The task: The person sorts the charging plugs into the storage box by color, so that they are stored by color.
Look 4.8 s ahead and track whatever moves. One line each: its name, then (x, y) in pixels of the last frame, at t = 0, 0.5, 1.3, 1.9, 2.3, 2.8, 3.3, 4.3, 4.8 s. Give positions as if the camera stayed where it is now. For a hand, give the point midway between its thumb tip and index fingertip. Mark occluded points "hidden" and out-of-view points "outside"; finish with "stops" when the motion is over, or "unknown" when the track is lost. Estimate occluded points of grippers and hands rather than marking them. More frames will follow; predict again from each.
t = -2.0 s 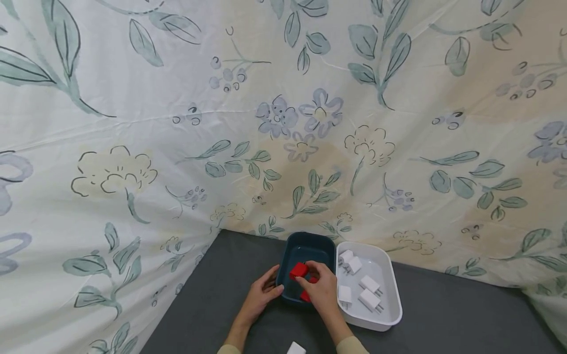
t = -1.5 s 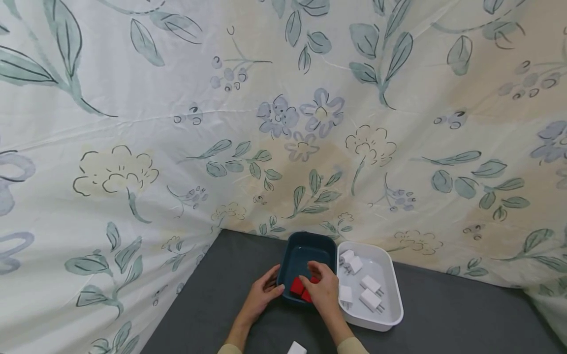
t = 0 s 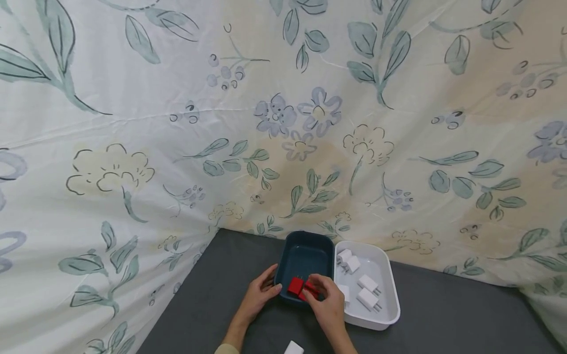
right hand: (308, 284) (307, 288) (314, 297) (315, 310) (314, 313) (315, 322) (314, 328) (308, 345) (304, 353)

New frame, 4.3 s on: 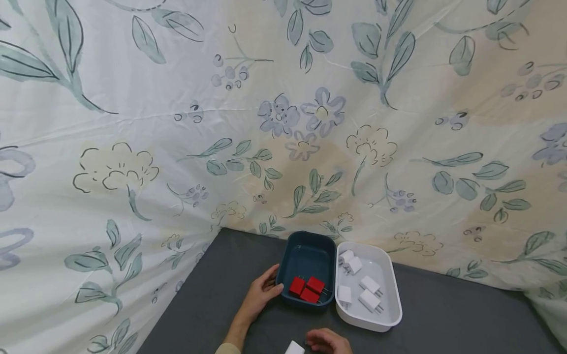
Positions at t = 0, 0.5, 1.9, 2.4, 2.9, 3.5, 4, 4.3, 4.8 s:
right hand: (310, 345) (306, 353) outside outside outside stops

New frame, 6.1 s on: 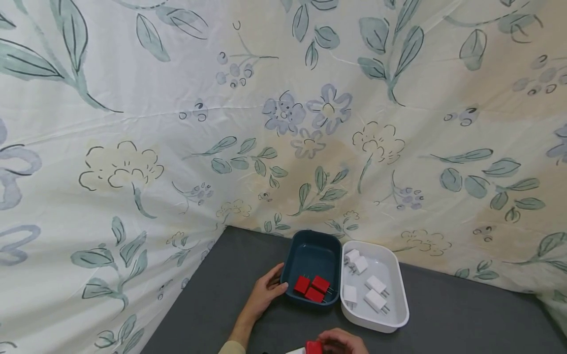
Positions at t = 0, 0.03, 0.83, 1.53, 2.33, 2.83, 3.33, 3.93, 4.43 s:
red charging plug: hidden hidden (317, 341) (313, 337) (316, 319) (315, 312) (317, 304) (317, 298) (318, 289)

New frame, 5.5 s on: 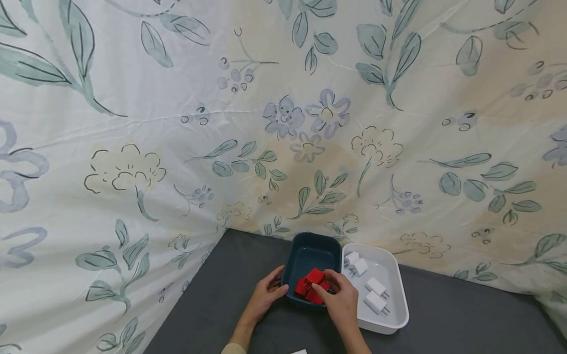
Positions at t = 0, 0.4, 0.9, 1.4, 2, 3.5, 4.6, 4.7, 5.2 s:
red charging plug: (315, 277) (318, 271) (317, 268) (318, 266) stops
right hand: (320, 279) (324, 272) (323, 269) (324, 265) (327, 265) (316, 289) (317, 322) (317, 324) (312, 336)

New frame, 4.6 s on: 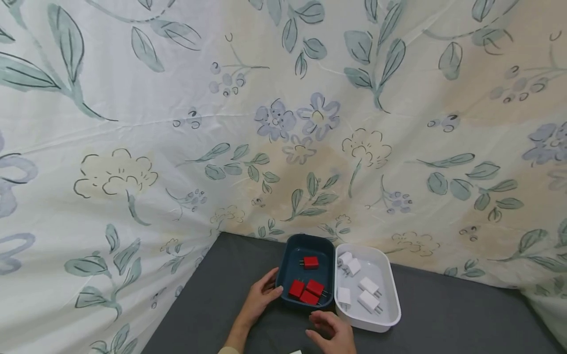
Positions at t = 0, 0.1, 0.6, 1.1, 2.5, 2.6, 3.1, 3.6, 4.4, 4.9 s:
white charging plug: (297, 352) (297, 352) (297, 352) hidden (299, 348) (300, 347) (306, 341) (311, 329) (329, 304) (340, 296)
right hand: (311, 323) (311, 325) (306, 336) (303, 347) (309, 348) (311, 347) (314, 336) (319, 327) (336, 304) (348, 298)

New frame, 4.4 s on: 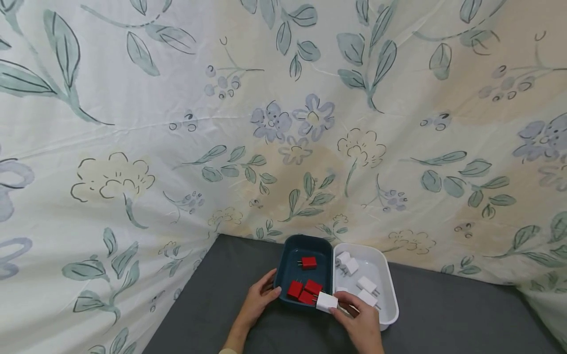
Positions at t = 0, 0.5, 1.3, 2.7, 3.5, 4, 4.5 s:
white charging plug: (327, 303) (338, 295) (349, 287) (355, 276) (358, 283) stops
left hand: (279, 279) (279, 279) (279, 279) (279, 279) (279, 280) (285, 277) (292, 276)
right hand: (334, 303) (346, 297) (357, 289) (361, 277) (384, 286) unknown

